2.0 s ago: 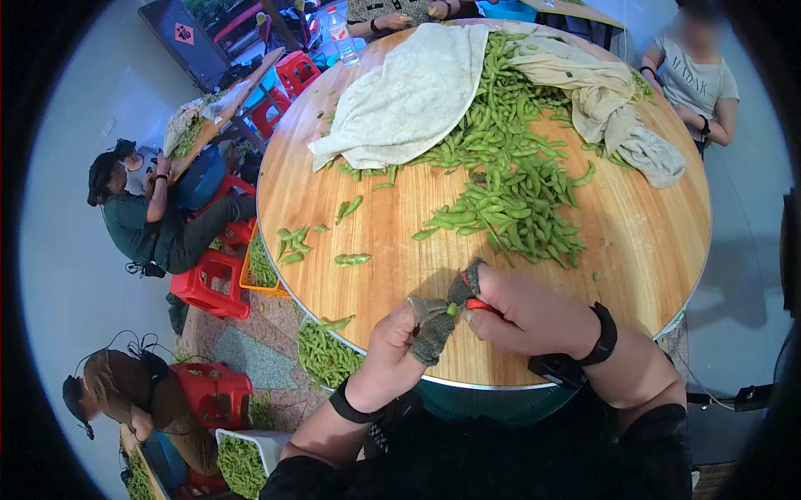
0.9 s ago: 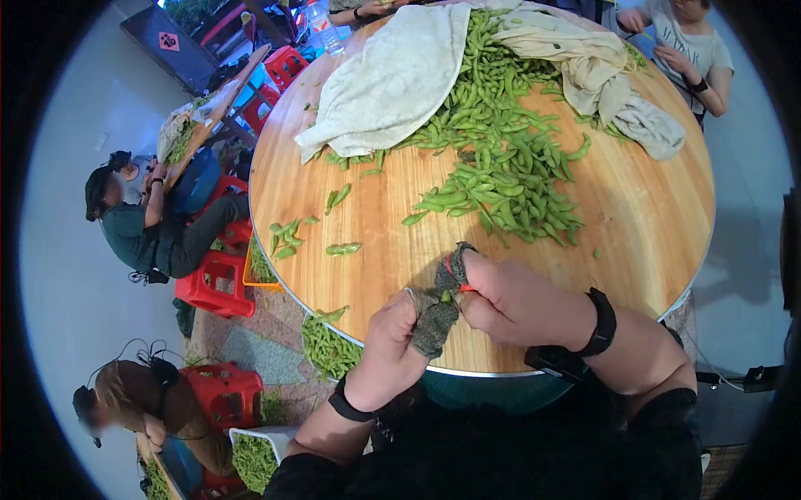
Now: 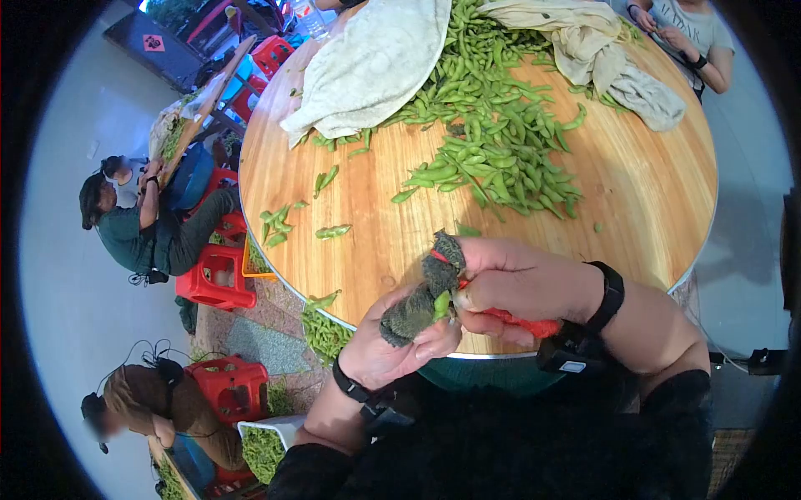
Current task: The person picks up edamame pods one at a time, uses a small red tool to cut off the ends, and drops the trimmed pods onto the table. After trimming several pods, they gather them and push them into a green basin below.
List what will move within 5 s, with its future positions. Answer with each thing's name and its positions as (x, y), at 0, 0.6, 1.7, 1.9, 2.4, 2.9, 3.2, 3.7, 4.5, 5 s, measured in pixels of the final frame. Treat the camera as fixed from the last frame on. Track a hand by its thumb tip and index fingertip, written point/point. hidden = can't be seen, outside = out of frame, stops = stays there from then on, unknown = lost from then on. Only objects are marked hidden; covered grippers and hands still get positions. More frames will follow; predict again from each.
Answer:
small red cutting tool: (511, 320) (536, 309) (522, 307) (496, 322) (510, 291) (455, 258) (457, 251) (461, 241) (472, 258) (486, 261)
green edamame pod: (442, 305) (441, 297) (441, 273) (437, 287) (435, 286) (434, 286) (431, 290) (436, 285) (440, 279) (443, 275)
left hand: (421, 303)/(433, 321) (435, 306)/(437, 297) (449, 299)/(441, 280) (440, 308)/(431, 290) (442, 304)/(438, 289) (440, 303)/(419, 298) (440, 303)/(413, 301) (448, 303)/(442, 288) (436, 307)/(434, 304) (443, 283)/(442, 280)
right hand: (467, 303)/(449, 305) (469, 294)/(440, 299) (459, 274)/(463, 282) (451, 291)/(454, 295) (455, 287)/(460, 282) (451, 289)/(450, 265) (446, 312)/(455, 286) (458, 280)/(459, 279) (458, 296)/(475, 278) (453, 273)/(457, 281)

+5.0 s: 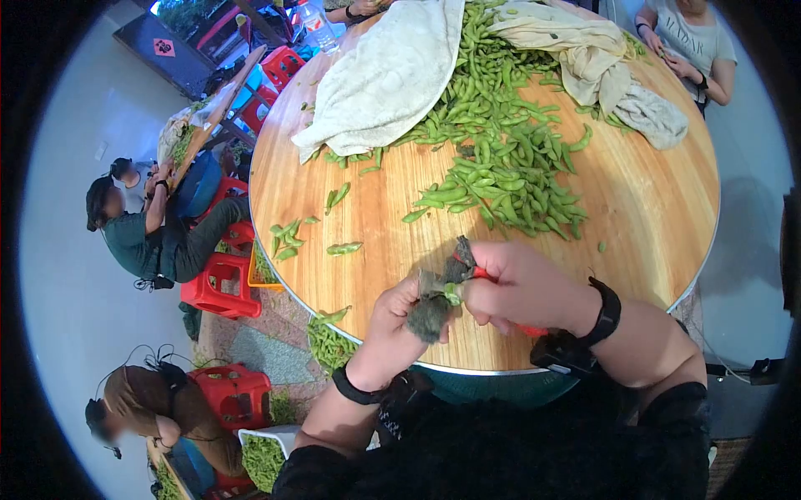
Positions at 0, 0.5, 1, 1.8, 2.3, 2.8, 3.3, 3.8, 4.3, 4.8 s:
small red cutting tool: (507, 306) (542, 310) (504, 257) (502, 336) (434, 323) (464, 444) outside hidden hidden (496, 336)
green edamame pod: (452, 294) (449, 283) (434, 262) (455, 260) (445, 315) (367, 257) (320, 297) stops
left hand: (453, 303)/(452, 300) (474, 316)/(483, 304) (421, 290)/(434, 283) (441, 311)/(442, 314) (454, 341)/(443, 330) (469, 371)/(484, 349) (430, 431)/(442, 416) unknown
right hand: (463, 294)/(467, 302) (466, 285)/(475, 295) (477, 260)/(476, 242) (465, 279)/(483, 277) (459, 325)/(462, 305) (408, 250)/(408, 239) (494, 289)/(490, 262) (278, 397)/(263, 412) (293, 407)/(275, 421) (525, 287)/(527, 276)

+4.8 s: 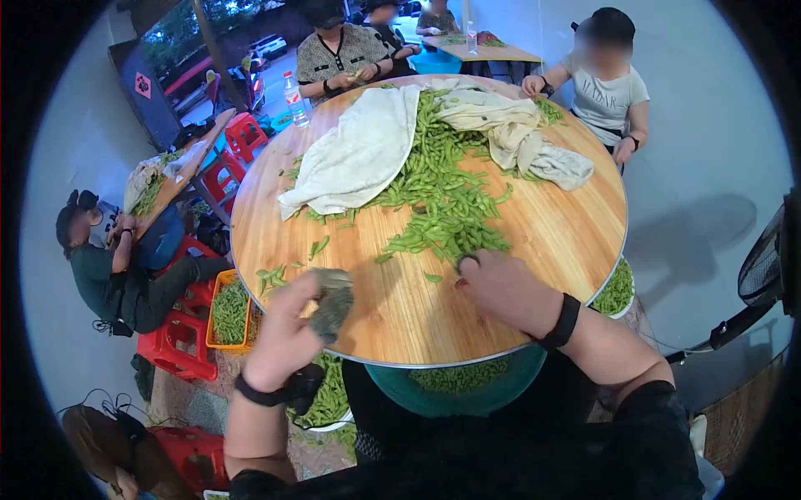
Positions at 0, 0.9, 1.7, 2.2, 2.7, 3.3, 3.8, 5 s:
small red cutting tool: (461, 284) (483, 212) (406, 190) (415, 171) (345, 240) (400, 241) (414, 230) (417, 236)
left hand: (340, 302)/(345, 289) (343, 231)/(346, 217) (371, 318)/(363, 302) (366, 326)/(355, 316) (372, 329)/(361, 315) (397, 303)/(378, 271) (404, 295)/(412, 291) (403, 307)/(405, 302)
right hand: (472, 283)/(472, 277) (476, 226)/(480, 220) (419, 202)/(416, 197) (424, 183)/(427, 176) (367, 250)/(366, 241) (405, 255)/(405, 251) (428, 251)/(425, 249) (420, 291)/(429, 292)

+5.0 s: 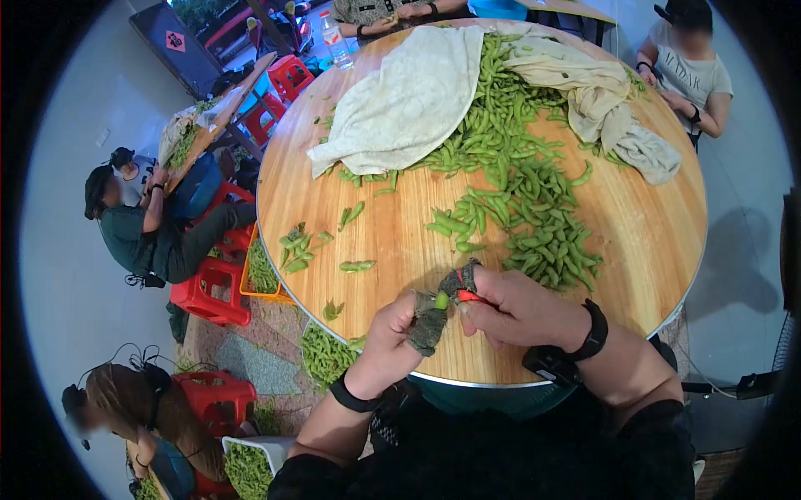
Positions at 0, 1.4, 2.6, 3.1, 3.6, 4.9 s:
small red cutting tool: (472, 296) hidden (493, 268) (479, 272) (469, 295) hidden
green edamame pod: (441, 300) (450, 306) (400, 261) (435, 283) (441, 300) (437, 305)
left hand: (442, 319)/(446, 313) (449, 327)/(438, 318) (375, 266)/(415, 266) (439, 296)/(447, 292) (444, 319)/(440, 317) (446, 320)/(455, 320)
right hand: (466, 311)/(477, 309) (466, 312)/(474, 295) (460, 254)/(463, 243) (470, 282)/(476, 272) (468, 305)/(472, 290) (447, 308)/(455, 294)

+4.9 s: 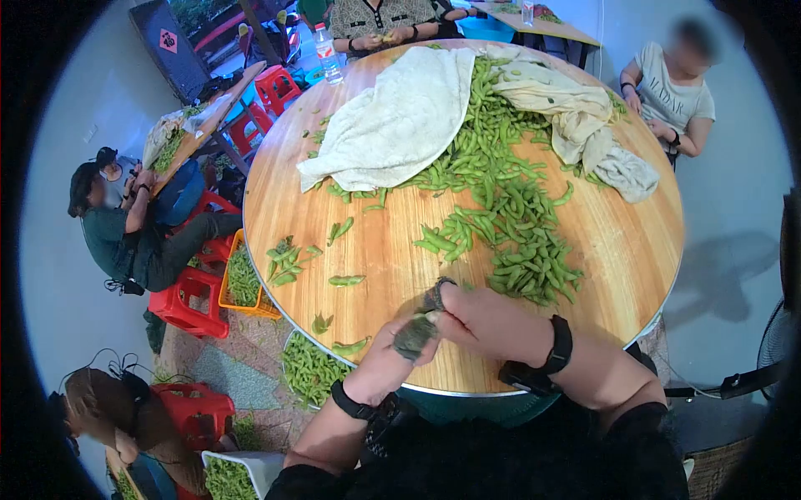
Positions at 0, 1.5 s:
green edamame pod: (429, 317) (369, 306)
left hand: (437, 332)/(446, 332) (464, 332)/(460, 325)
right hand: (439, 321)/(447, 307) (480, 308)/(482, 303)

